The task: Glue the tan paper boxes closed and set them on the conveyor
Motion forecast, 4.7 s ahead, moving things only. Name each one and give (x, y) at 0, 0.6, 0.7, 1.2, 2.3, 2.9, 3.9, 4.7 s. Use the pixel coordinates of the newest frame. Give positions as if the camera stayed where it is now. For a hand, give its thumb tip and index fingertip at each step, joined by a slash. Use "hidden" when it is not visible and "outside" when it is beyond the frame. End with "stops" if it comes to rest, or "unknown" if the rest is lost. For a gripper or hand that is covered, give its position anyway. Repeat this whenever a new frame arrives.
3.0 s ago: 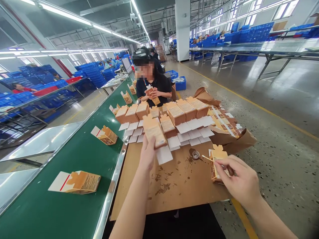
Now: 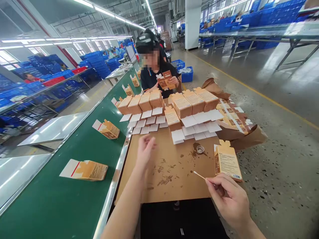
cotton swab: (200, 175) (207, 155) (206, 151) (203, 149) (183, 181) (187, 183) (218, 187) (205, 150)
tan paper box: (172, 118) (163, 146) (162, 155) (149, 160) (160, 167) (78, 191) (114, 137) (114, 137)
tan paper box: hidden (173, 123) (173, 123) (173, 123) (173, 123) (173, 123) (174, 124) (166, 160)
left hand: (152, 137)/(148, 138) (163, 144)/(164, 141) (158, 160)/(160, 154) (157, 165)/(151, 159) (167, 177)/(151, 170) (100, 189)/(72, 198) (174, 135)/(169, 122) (166, 159)/(165, 156)
right hand: (209, 179)/(207, 187) (217, 161)/(216, 168) (212, 153)/(211, 160) (206, 150)/(207, 157) (191, 183)/(189, 192) (192, 186)/(194, 195) (228, 192)/(227, 203) (210, 147)/(209, 153)

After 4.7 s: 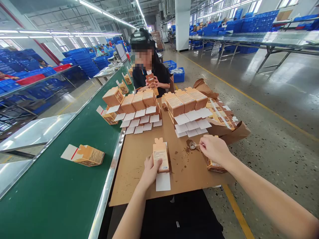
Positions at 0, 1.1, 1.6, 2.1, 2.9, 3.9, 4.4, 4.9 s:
cotton swab: (197, 145) (171, 176) (180, 181) (183, 180) (214, 175) (208, 178) (203, 159) (196, 143)
tan paper box: (160, 157) (150, 159) (155, 167) (72, 189) (91, 147) stops
tan paper box: (174, 105) (174, 105) (174, 105) (174, 105) (174, 105) (160, 172) (155, 175) (140, 185)
left hand: (161, 157)/(159, 154) (159, 168)/(145, 161) (162, 176)/(154, 170) (95, 179)/(73, 189) (182, 118)/(179, 127) (152, 208)/(153, 223) (149, 169)/(149, 167) (144, 193)/(143, 181)
right hand: (202, 143)/(201, 149) (177, 176)/(174, 184) (188, 182)/(187, 192) (191, 180)/(190, 190) (224, 179)/(221, 188) (216, 182)/(215, 189) (211, 162)/(211, 170) (197, 143)/(199, 148)

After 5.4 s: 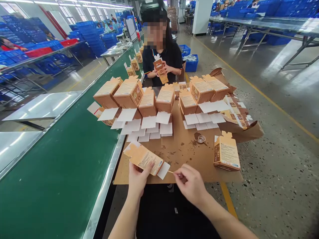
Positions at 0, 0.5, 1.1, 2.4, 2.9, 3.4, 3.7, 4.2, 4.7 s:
cotton swab: (171, 172) (178, 170) (181, 170) (191, 167) (196, 167) (205, 141) (204, 139) (161, 169) (176, 162)
tan paper box: (146, 159) (146, 160) (149, 160) (75, 167) stops
tan paper box: (108, 93) (108, 93) (108, 93) (108, 93) (107, 91) (121, 139) (127, 160) (137, 157) (142, 162)
left hand: (152, 159)/(142, 156) (155, 164)/(138, 160) (155, 166)/(138, 159) unknown
right hand: (177, 172)/(175, 180) (183, 171)/(183, 179) (187, 171)/(186, 180) (196, 169)/(195, 177) (203, 171)/(200, 178) (209, 140)/(211, 147) (205, 138)/(207, 145) (165, 170)/(163, 177) (181, 164)/(179, 172)

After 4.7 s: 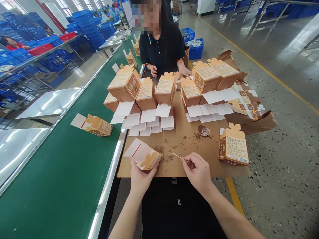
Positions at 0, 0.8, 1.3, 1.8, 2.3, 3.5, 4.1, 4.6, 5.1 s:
cotton swab: (178, 156) (178, 163) (186, 158) (194, 158) (166, 166) (179, 167) (206, 154) (214, 140) (207, 132)
tan paper box: (145, 156) (76, 170) (81, 157) (88, 140) (97, 118) stops
tan paper box: (125, 84) (125, 84) (125, 84) (129, 120) (133, 158) (122, 161) (35, 174) stops
tan paper box: (112, 101) (112, 101) (112, 101) (112, 101) (112, 101) (112, 101) (112, 101) (111, 94) (112, 155)
left hand: (157, 162)/(143, 155) (97, 172)/(70, 177) (108, 79)/(106, 89) unknown
right hand: (183, 158)/(182, 166) (185, 164)/(185, 174) (193, 160)/(191, 167) (201, 161)/(199, 168) (173, 166)/(172, 173) (186, 167)/(185, 176) (212, 157)/(211, 163) (223, 142)/(220, 149) (209, 131)/(210, 137)

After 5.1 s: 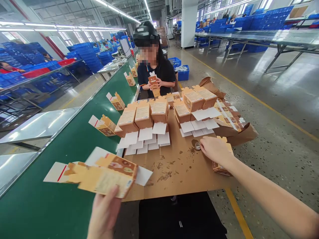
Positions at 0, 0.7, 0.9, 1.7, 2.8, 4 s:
cotton swab: (200, 145) (162, 185) (165, 180) (184, 175) (191, 176) (181, 174)
tan paper box: (111, 177) (140, 170) (140, 172) (66, 202) (76, 176) (76, 176)
tan paper box: (128, 118) (128, 118) (128, 118) (128, 118) hidden (146, 177)
left hand: (116, 181)/(110, 167) (149, 176)/(139, 172) (150, 178)/(139, 172) (99, 194)/(74, 198) unknown
right hand: (202, 144)/(204, 150) (166, 183)/(165, 193) (171, 180)/(169, 189) (189, 177)/(189, 186) (197, 178)/(196, 186) (186, 176)/(185, 185)

